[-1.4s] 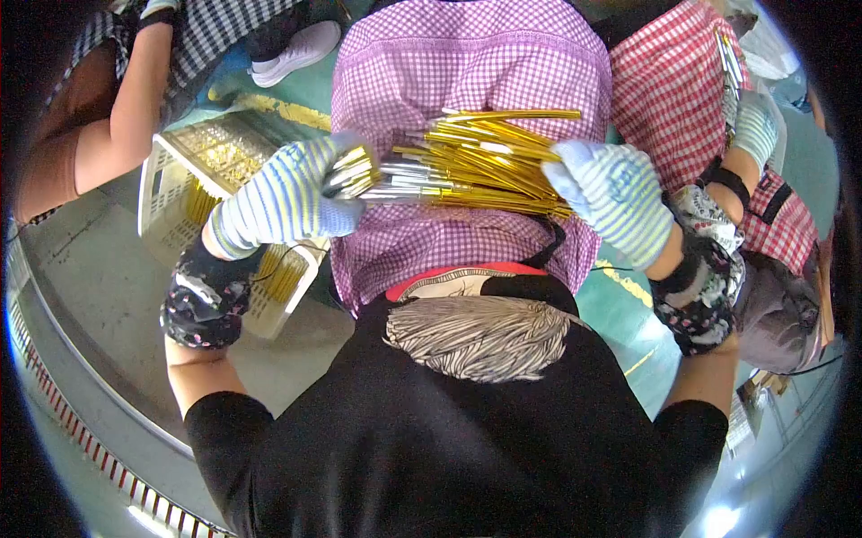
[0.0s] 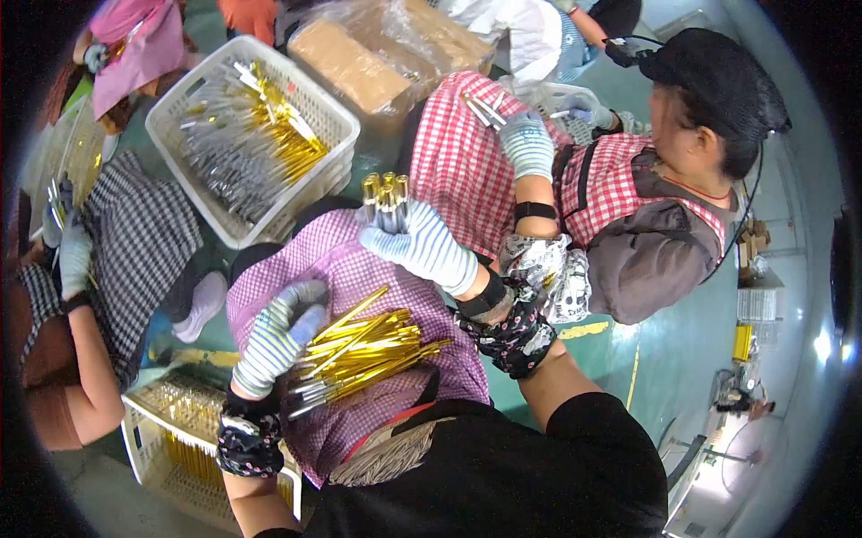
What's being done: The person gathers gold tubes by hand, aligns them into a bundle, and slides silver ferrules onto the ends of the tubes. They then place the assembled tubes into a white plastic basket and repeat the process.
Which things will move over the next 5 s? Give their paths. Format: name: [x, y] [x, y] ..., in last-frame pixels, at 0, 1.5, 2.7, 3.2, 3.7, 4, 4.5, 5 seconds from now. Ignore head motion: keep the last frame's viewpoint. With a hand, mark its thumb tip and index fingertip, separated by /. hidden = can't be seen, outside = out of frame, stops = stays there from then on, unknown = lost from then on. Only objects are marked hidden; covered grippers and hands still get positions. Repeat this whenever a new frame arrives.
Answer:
bunch of silver and gold ferrules: [385, 200] [350, 213] [355, 212] [358, 212] [364, 215] stops
left hand: [316, 314]/[319, 294] [315, 293]/[320, 281] [321, 295]/[325, 281] stops
right hand: [359, 243]/[359, 232] [332, 245]/[334, 239] [339, 239]/[341, 233] [339, 240]/[339, 232] [343, 242]/[344, 232] stops

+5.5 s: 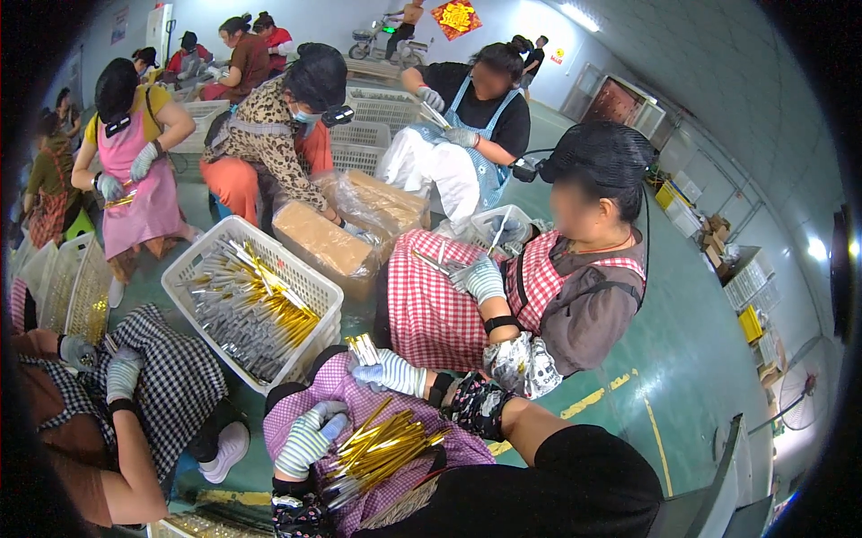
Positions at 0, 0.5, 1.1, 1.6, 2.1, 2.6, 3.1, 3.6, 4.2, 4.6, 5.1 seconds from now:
bunch of silver and gold ferrules: [364, 351] [363, 351] [363, 352] [364, 352] [363, 353] [370, 326] [422, 266] [423, 266] [439, 266] hidden hidden
right hand: [352, 373]/[350, 369] [351, 370]/[349, 370] [352, 373]/[349, 370] [353, 371]/[350, 371] [351, 372]/[351, 372] [357, 342]/[360, 350] [407, 265]/[404, 271] [431, 252]/[427, 255] [461, 259]/[449, 260] [441, 250]/[429, 249] [409, 278]/[398, 274]

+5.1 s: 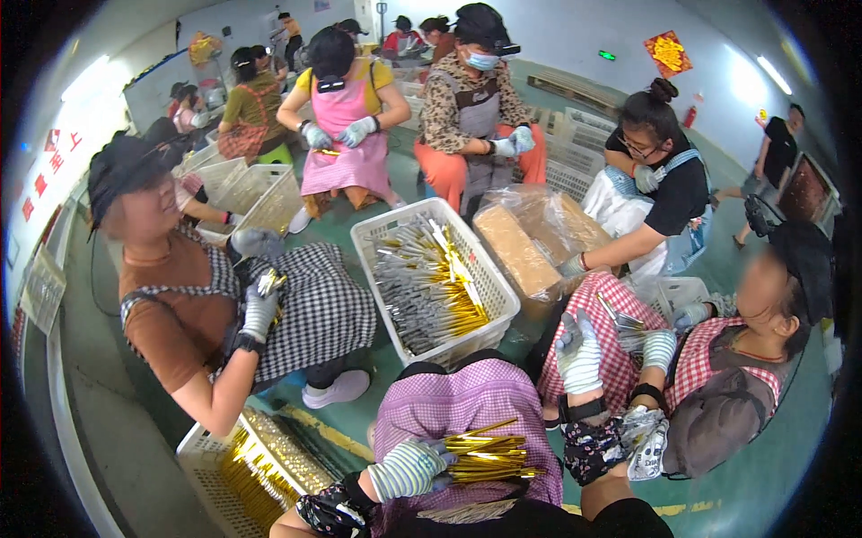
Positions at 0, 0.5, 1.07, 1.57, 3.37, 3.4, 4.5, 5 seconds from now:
bunch of silver and gold ferrules: hidden hidden hidden hidden [438, 468] [439, 470] [406, 468] hidden
left hand: [449, 478]/[453, 457] [454, 481]/[460, 467] [449, 463]/[452, 446] [451, 462]/[456, 448] [451, 480]/[460, 476] [452, 480]/[461, 476] [412, 481]/[414, 463] [439, 471]/[441, 466]
right hand: [586, 315]/[577, 307] [512, 372]/[499, 367] [467, 460]/[465, 443] [478, 455]/[488, 445] [479, 476]/[490, 463] [480, 475]/[489, 463] [504, 451]/[513, 444] [481, 476]/[479, 471]

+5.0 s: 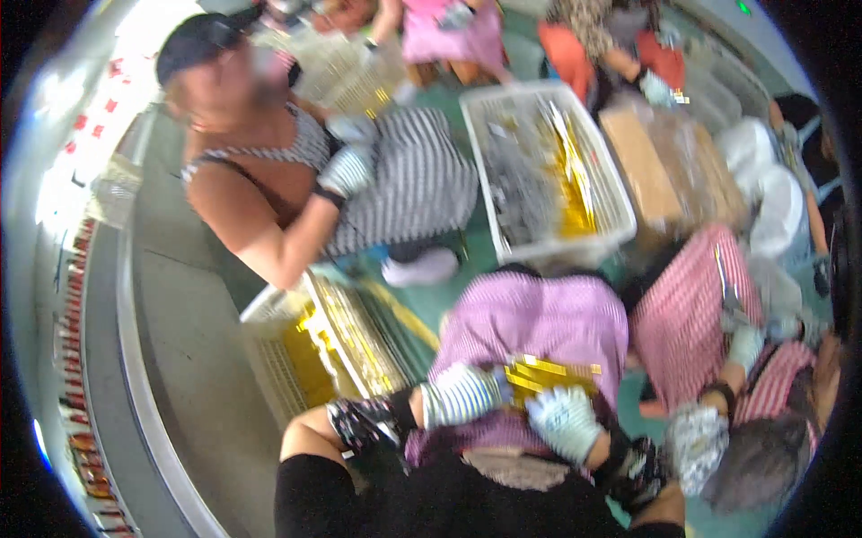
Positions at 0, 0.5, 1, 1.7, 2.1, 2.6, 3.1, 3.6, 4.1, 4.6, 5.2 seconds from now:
bunch of silver and gold ferrules: hidden hidden hidden hidden hidden hidden hidden [479, 391] [446, 379] [459, 379] [502, 390]
left hand: [495, 394]/[500, 388] [507, 400]/[524, 383] [518, 399]/[532, 373] [490, 385]/[505, 363] [478, 401]/[495, 386] [454, 397]/[465, 373] [494, 413]/[498, 400] [471, 409]/[483, 398] [444, 393]/[450, 385] [457, 399]/[464, 381] [496, 378]/[511, 366]
right hand: [535, 414]/[536, 407] [532, 413]/[541, 406] [531, 402]/[543, 395] [558, 383]/[564, 370] [537, 396]/[537, 373] [514, 406]/[516, 394] [518, 401]/[529, 394] [517, 417]/[536, 410] [549, 400]/[568, 395] [526, 394]/[521, 371] [547, 403]/[549, 388]

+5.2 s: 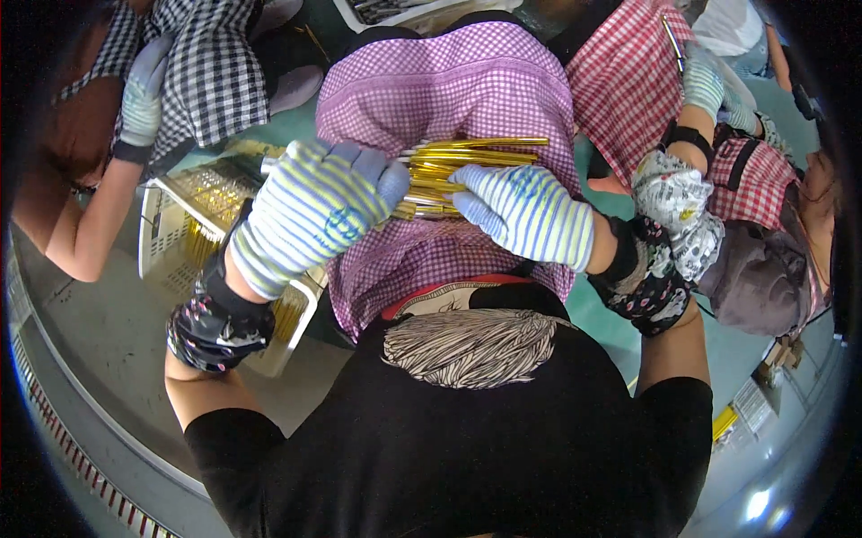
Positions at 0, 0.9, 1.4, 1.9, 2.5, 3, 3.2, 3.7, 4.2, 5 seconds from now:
bunch of silver and gold ferrules: [384, 206] [396, 245] [357, 180] [435, 101] [493, 73] [626, 12] [673, 14] [660, 27] [665, 24] [662, 32]
left hand: [368, 191]/[384, 167] [387, 242]/[396, 217] [384, 221]/[380, 195] [451, 136]/[440, 104] [475, 112]/[446, 43] [460, 123]/[456, 66] [441, 138]/[447, 102] [439, 147]/[447, 112] [441, 145]/[449, 114] [396, 248]/[404, 217]
right hand: [459, 204]/[456, 182] [482, 247]/[505, 229] [498, 191]/[482, 159] [425, 114]/[374, 105] [428, 165]/[440, 74] [560, 40]/[566, 29] [650, 21]/[658, 20] [661, 36]/[676, 35] [657, 28]/[678, 23] [563, 80]/[545, 57]

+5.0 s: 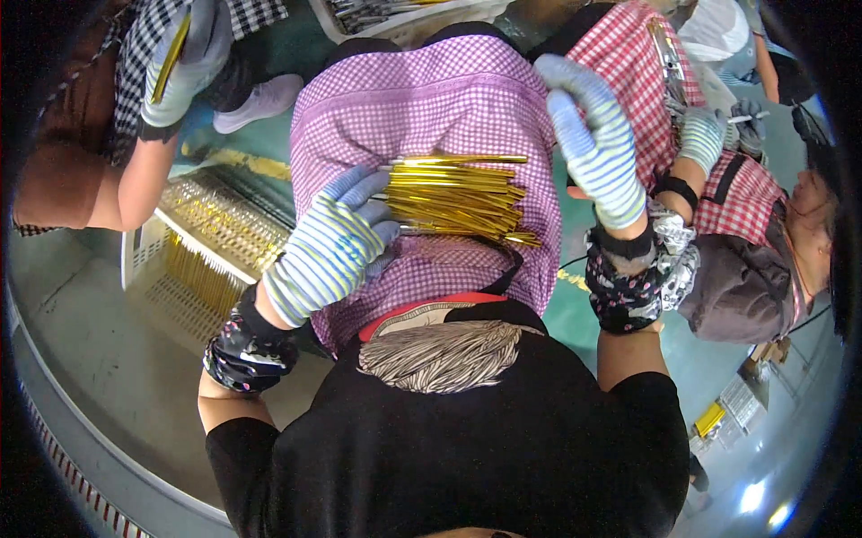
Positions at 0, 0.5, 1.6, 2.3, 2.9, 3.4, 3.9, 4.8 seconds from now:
bundle of thin gold tubes: [451, 198] [451, 198] [451, 198] [451, 198] [451, 198] [451, 198] [451, 198] [404, 205]
small bunch of silver and gold ferrules: hidden hidden [331, 213] [369, 206] [358, 241] [388, 252] [382, 266] [319, 219]
left hand: [383, 260]/[391, 229] [384, 245]/[393, 213] [337, 221]/[340, 219] [402, 231]/[403, 222] [355, 258]/[354, 231] [395, 279]/[401, 244] [380, 288]/[385, 254] [337, 236]/[336, 221]
right hand: [556, 97]/[540, 73] [496, 166]/[481, 148] [524, 178]/[536, 159] [467, 207]/[457, 177] [452, 231]/[438, 200] [440, 256]/[467, 236] [442, 263]/[470, 251] [431, 227]/[402, 165]

